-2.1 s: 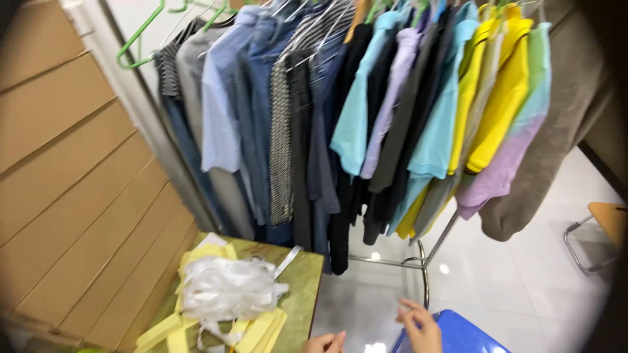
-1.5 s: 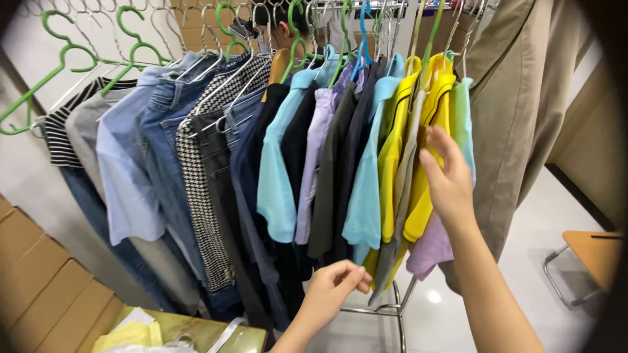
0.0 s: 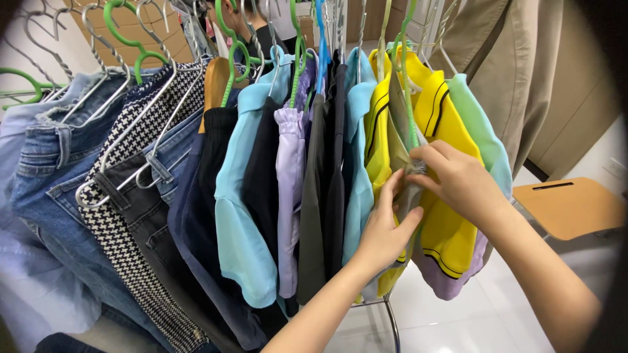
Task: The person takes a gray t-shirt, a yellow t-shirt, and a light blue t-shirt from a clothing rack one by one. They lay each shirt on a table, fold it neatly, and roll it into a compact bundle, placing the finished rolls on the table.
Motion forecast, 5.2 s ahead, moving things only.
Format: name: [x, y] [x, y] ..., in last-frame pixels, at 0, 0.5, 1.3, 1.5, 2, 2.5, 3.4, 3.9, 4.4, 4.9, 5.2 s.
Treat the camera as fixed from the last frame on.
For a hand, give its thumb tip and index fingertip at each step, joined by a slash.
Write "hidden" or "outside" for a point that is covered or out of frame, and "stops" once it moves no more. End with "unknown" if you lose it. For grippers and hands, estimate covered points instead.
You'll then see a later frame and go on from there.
gray t-shirt: [409, 191] [418, 213] [405, 210] [403, 212] [413, 244] [424, 228] [483, 287] [488, 294] [388, 352] outside outside
green plastic hanger: [407, 93] [427, 114] [407, 105] [407, 105] [452, 100] [431, 119] [462, 101] [417, 111] hidden hidden hidden
left hand: [420, 209]/[401, 169] [427, 224]/[412, 185] [406, 247]/[402, 221] [411, 213]/[393, 176] [474, 180]/[482, 154] [549, 19]/[500, 36] [477, 167]/[486, 148] [403, 247]/[417, 232] outside outside unknown
right hand: [413, 177]/[411, 154] [442, 172]/[436, 174] [407, 168]/[418, 154] [404, 176]/[416, 157] [428, 165]/[437, 149] [441, 174]/[445, 158] [586, 214]/[592, 201] [579, 226]/[579, 218] [393, 254]/[384, 247] outside outside

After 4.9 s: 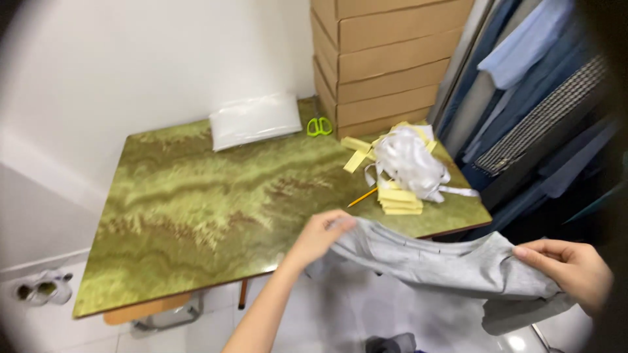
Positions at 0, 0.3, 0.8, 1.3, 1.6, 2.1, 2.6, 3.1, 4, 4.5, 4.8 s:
gray t-shirt: [442, 267] [378, 294] [333, 306] [337, 301] [333, 305] [315, 305] [285, 305] [280, 303] stops
left hand: [353, 222]/[356, 226] [283, 240]/[292, 241] [287, 260]/[294, 258] [320, 278]/[332, 275] [322, 281]/[334, 274] [246, 261]/[250, 255] [207, 245]/[215, 241] [196, 248]/[203, 244] stops
right hand: [520, 253]/[512, 256] [469, 281]/[461, 292] [359, 263]/[355, 264] [340, 278]/[338, 278] [337, 267]/[341, 283] [366, 275]/[376, 271] [356, 291]/[349, 295] [359, 293]/[354, 281] [360, 291]/[359, 277] [363, 293]/[364, 285] [363, 313]/[363, 302]

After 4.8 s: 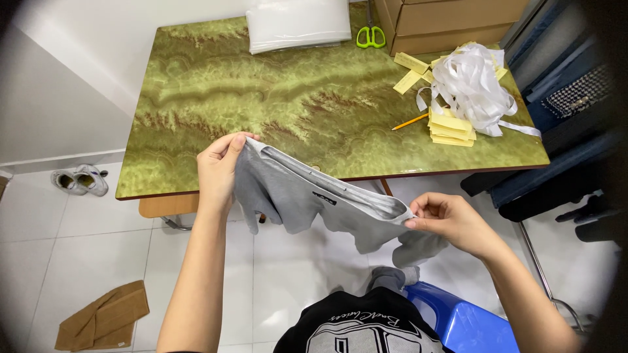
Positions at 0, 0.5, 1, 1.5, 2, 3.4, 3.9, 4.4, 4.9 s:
gray t-shirt: [326, 206] [333, 209] [360, 219] [369, 234] [361, 220] [414, 195] [395, 189] [388, 173] [377, 188]
left hand: [244, 133]/[250, 132] [258, 136]/[263, 134] [296, 169]/[302, 169] [374, 188]/[377, 184] [373, 184]/[376, 176] [361, 207]/[369, 198] [293, 171]/[293, 168] [323, 187]/[310, 185] [284, 198]/[258, 205]
right hand: [409, 227]/[410, 217] [426, 207]/[427, 206] [417, 211]/[410, 208] [385, 199]/[382, 207] [379, 185]/[404, 147] [437, 156]/[442, 142] [458, 142]/[472, 129] [481, 118]/[481, 109] [442, 97]/[455, 104]

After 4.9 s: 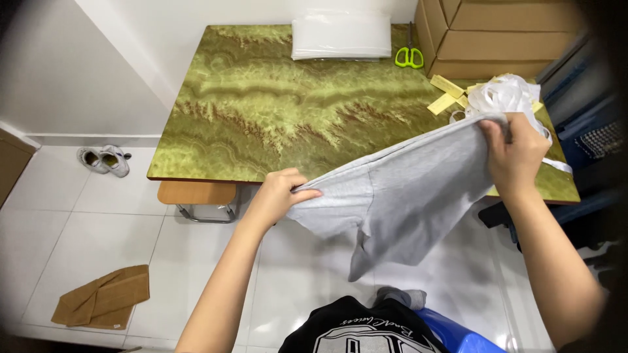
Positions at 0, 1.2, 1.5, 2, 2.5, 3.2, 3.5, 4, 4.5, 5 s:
gray t-shirt: [412, 196] [274, 96] [267, 89] [272, 104] [271, 93] [274, 96] [274, 101] [284, 118] [276, 112] [279, 122]
left hand: [320, 193]/[294, 197] [165, 86]/[161, 92] [180, 87]/[176, 91] [195, 92]/[193, 93] [213, 102]/[208, 96] [268, 98]/[270, 85] [249, 88]/[248, 84] [259, 86]/[258, 79] [247, 93]/[247, 94] [260, 99]/[262, 88]
right hand: [485, 117]/[497, 126] outside/[283, 1] [268, 29]/[279, 30] [278, 57]/[290, 62] [241, 98]/[235, 88] [277, 98]/[284, 100] [301, 78]/[307, 75] [300, 84]/[301, 76] [303, 85]/[303, 87] [303, 89]/[299, 82]

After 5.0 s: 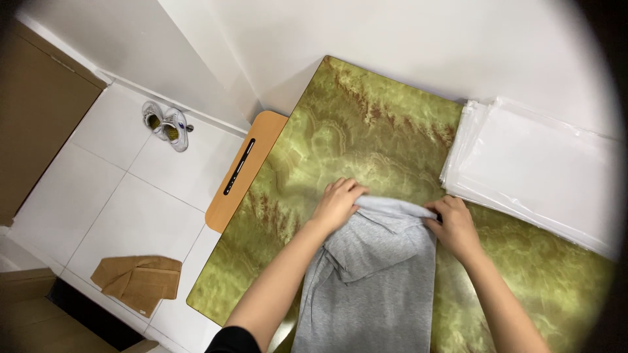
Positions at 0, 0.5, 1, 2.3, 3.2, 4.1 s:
gray t-shirt: [373, 270] [375, 278] [370, 302] [362, 310] [360, 344] [367, 344]
left hand: [358, 208]/[367, 193] [349, 234]/[346, 231] [341, 266]/[342, 265] [336, 257]/[332, 252] [333, 302]/[330, 281] [333, 321]/[338, 301]
right hand: [426, 221]/[425, 206] [421, 243]/[425, 239] [423, 287]/[418, 274] [407, 274]/[413, 241] [376, 313]/[379, 272] [378, 316]/[373, 274]

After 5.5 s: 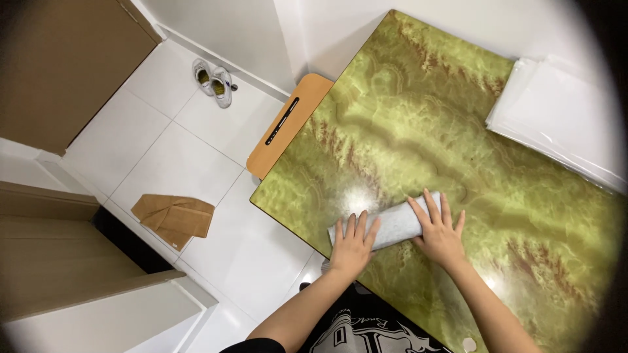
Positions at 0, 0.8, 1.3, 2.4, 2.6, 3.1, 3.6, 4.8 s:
gray t-shirt: [388, 226] [314, 161] [310, 173] hidden hidden hidden hidden hidden
left hand: [372, 252]/[377, 218] [306, 196]/[307, 167] [375, 216]/[387, 188] outside unknown
right hand: [412, 237]/[409, 199] [401, 231]/[411, 207] [419, 260]/[434, 240] outside unknown

